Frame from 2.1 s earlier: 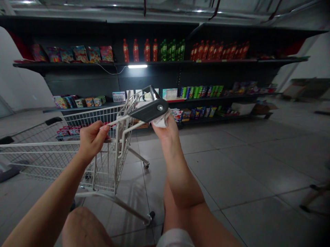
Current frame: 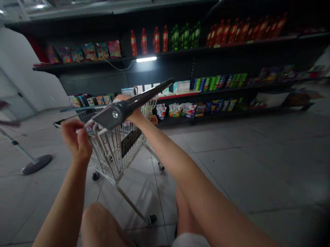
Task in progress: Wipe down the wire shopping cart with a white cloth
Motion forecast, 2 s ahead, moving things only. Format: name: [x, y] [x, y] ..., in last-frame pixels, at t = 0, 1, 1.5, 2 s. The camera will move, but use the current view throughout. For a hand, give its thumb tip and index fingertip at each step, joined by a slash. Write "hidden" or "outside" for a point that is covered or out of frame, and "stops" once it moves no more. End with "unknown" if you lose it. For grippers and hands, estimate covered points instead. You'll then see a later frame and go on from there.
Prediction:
white cloth: hidden [89, 157] [114, 165] [106, 147]
left hand: [83, 133]/[86, 132] [111, 122]/[108, 116] [108, 117]/[106, 115] [108, 116]/[106, 110]
right hand: [113, 104]/[114, 107] [97, 159]/[97, 163] [114, 164]/[115, 166] [111, 146]/[107, 146]

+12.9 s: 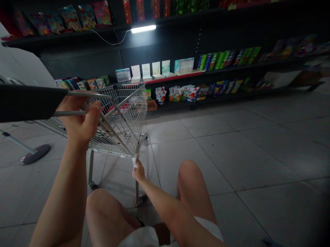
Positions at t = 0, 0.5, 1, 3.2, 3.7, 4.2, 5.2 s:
wire shopping cart: [113, 123] [112, 121] [111, 121] hidden [113, 126] [116, 125] [114, 135]
white cloth: [135, 161] [130, 125] [127, 138] [133, 149] [123, 144] [145, 115] [122, 123]
right hand: [136, 166]/[134, 155] [129, 133]/[128, 120] [128, 146]/[121, 139] [138, 153]/[132, 145] [129, 147]/[123, 143] [145, 123]/[146, 114] [123, 131]/[123, 118]

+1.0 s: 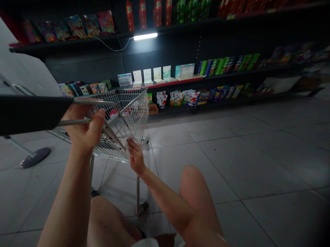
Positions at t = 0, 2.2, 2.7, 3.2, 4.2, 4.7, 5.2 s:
wire shopping cart: [114, 127] hidden [116, 132] [118, 130] [116, 141] [116, 141] [121, 138]
white cloth: [129, 143] [135, 154] [125, 148] [147, 120] [125, 128] [139, 113] [168, 110]
right hand: [129, 152]/[123, 144] [140, 158]/[134, 149] [130, 152]/[124, 148] [147, 127]/[148, 118] [125, 136]/[126, 123] [146, 122]/[138, 112] [169, 109]/[161, 107]

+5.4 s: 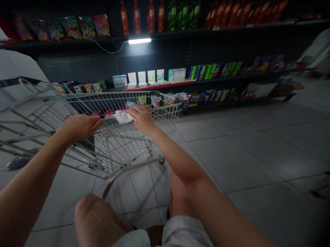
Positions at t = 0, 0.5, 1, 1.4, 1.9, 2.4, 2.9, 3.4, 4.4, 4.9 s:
wire shopping cart: [113, 134] [113, 138] [110, 136] [111, 136] [111, 135] [106, 137] [102, 137] [96, 134] [95, 141] [93, 143]
white cloth: [123, 117] [111, 126] [118, 130] [123, 133] [129, 124] [147, 152] [123, 124] [154, 151] [153, 138] [151, 150]
left hand: [103, 122]/[96, 126] [100, 124]/[94, 128] [100, 125]/[93, 128] [99, 125]/[91, 129] [97, 126]/[89, 129] [88, 127]/[87, 129] [126, 104]/[121, 110] [142, 117]/[135, 119] [124, 122]/[119, 125] [120, 125]/[116, 128]
right hand: [136, 116]/[127, 112] [122, 129]/[113, 123] unknown

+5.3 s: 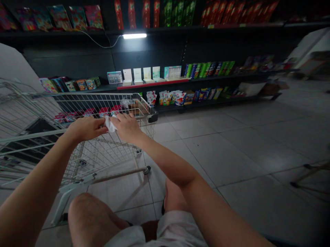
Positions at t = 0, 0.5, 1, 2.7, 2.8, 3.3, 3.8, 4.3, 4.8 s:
wire shopping cart: [77, 145] [70, 151] [66, 152] [74, 148] [72, 147] [77, 145] [75, 145] [82, 142] [93, 129]
white cloth: [110, 124] [139, 128] [130, 132] hidden [153, 143] [128, 111] [133, 114] [129, 118] [142, 123]
left hand: [107, 129]/[104, 128] [114, 140]/[105, 136] [136, 143]/[123, 123] [145, 135]/[135, 134] [144, 137]/[134, 132] [149, 142]/[137, 140] [145, 148]/[132, 147] [116, 145]/[108, 153] [115, 133]/[110, 142]
right hand: [118, 124]/[114, 120] [149, 123]/[138, 123] [132, 123]/[130, 124] unknown

